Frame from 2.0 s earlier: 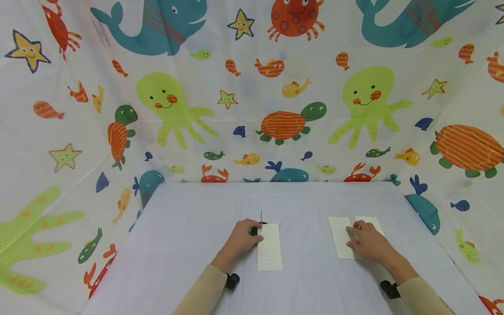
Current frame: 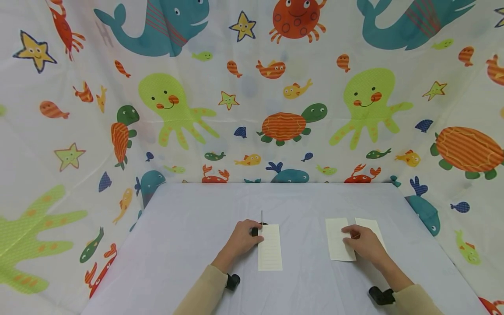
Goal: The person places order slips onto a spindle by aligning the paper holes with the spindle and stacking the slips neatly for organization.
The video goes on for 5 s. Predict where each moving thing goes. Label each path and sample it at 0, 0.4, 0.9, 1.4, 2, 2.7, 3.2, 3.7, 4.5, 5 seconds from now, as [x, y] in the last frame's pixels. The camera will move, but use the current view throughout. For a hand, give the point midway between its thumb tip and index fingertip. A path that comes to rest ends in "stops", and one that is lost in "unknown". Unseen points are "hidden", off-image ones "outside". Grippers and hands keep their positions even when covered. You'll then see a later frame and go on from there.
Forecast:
cream lined order slip: [340, 240] [335, 237] [327, 235] [319, 234] [310, 233] [303, 231] [297, 228] [291, 226] [282, 224] [277, 223]
left hand: [258, 234] [258, 234] [258, 234] [258, 234] [258, 234] [258, 234] [258, 234] [258, 233] [252, 214] [254, 202]
right hand: [341, 237] [337, 237] [329, 235] [321, 234] [312, 231] [304, 230] [298, 227] [293, 224] [285, 223] [278, 222]

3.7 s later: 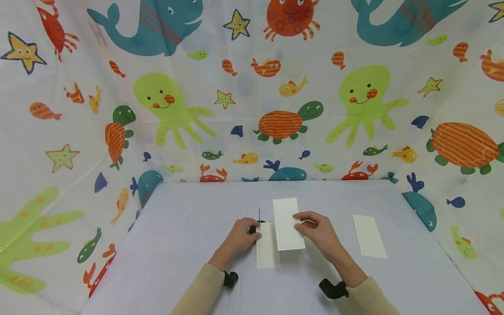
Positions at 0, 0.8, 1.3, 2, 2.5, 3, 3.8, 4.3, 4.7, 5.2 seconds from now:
cream lined order slip: [288, 224] [279, 222] [273, 221] [269, 225] [268, 225] [268, 225] [267, 225] [267, 226] [267, 229] [267, 235]
left hand: [256, 232] [249, 213] [251, 201] [253, 202] [252, 203] [253, 204] [253, 204] [253, 205] [252, 209] [252, 216]
right hand: [290, 222] [282, 221] [275, 220] [270, 223] [269, 224] [269, 225] [269, 226] [268, 227] [269, 230] [269, 236]

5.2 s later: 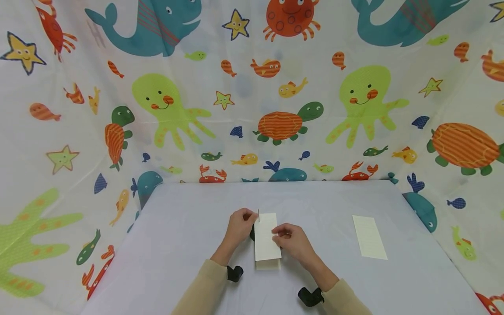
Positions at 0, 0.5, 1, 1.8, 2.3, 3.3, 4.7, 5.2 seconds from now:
cream lined order slip: [267, 236] [267, 242] [267, 246] stops
left hand: [252, 217] [252, 222] [252, 226] [252, 230] [255, 233] stops
right hand: [269, 237] [269, 245] [270, 248] [270, 250] [270, 251] [291, 256] [327, 240] [338, 237]

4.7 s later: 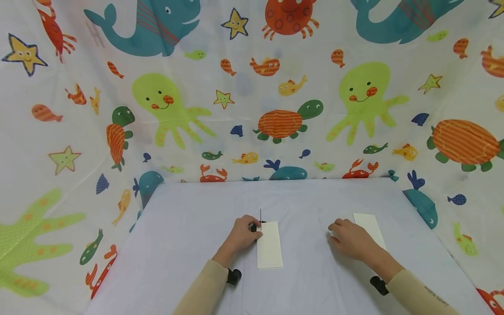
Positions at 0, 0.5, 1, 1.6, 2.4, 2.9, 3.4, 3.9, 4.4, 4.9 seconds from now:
cream lined order slip: [370, 230] [370, 230] [370, 230] [370, 230] [370, 230] [362, 236] [359, 239] stops
right hand: [328, 237] [339, 235] [350, 230] [363, 231] [368, 235] [368, 236] [367, 238] [366, 239] [361, 234] [365, 231]

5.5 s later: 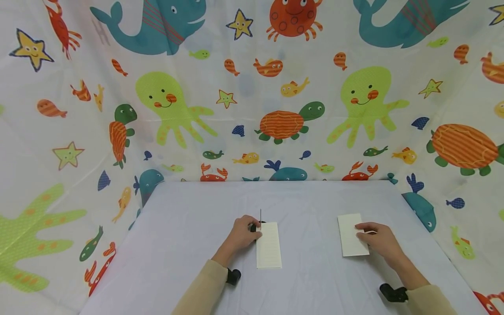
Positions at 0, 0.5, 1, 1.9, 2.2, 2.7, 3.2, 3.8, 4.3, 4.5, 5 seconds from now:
cream lined order slip: [353, 234] [341, 235] [327, 233] [309, 228] [305, 226] [299, 225] [292, 224] [283, 220] [276, 220] [274, 220] [271, 224]
left hand: [256, 232] [256, 232] [256, 232] [256, 233] [256, 232] [256, 232] [256, 232] [253, 221] [251, 206] [251, 202] [254, 201]
right hand: [355, 232] [342, 232] [328, 230] [310, 224] [305, 223] [299, 221] [292, 220] [284, 217] [277, 217] [274, 218] [272, 221]

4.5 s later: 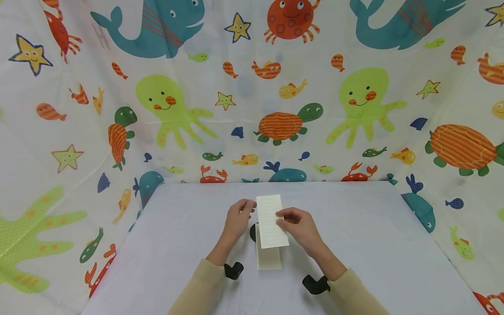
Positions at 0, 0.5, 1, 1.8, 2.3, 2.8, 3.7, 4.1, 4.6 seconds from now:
cream lined order slip: [272, 221] [270, 225] [270, 227] [269, 227] [269, 233] [268, 236] [268, 245] stops
left hand: [250, 203] [253, 202] [253, 204] [253, 205] [253, 213] [253, 216] [253, 225] stops
right hand: [273, 219] [270, 222] [270, 224] [269, 225] [269, 231] [270, 238] [271, 248] [271, 251] [272, 253]

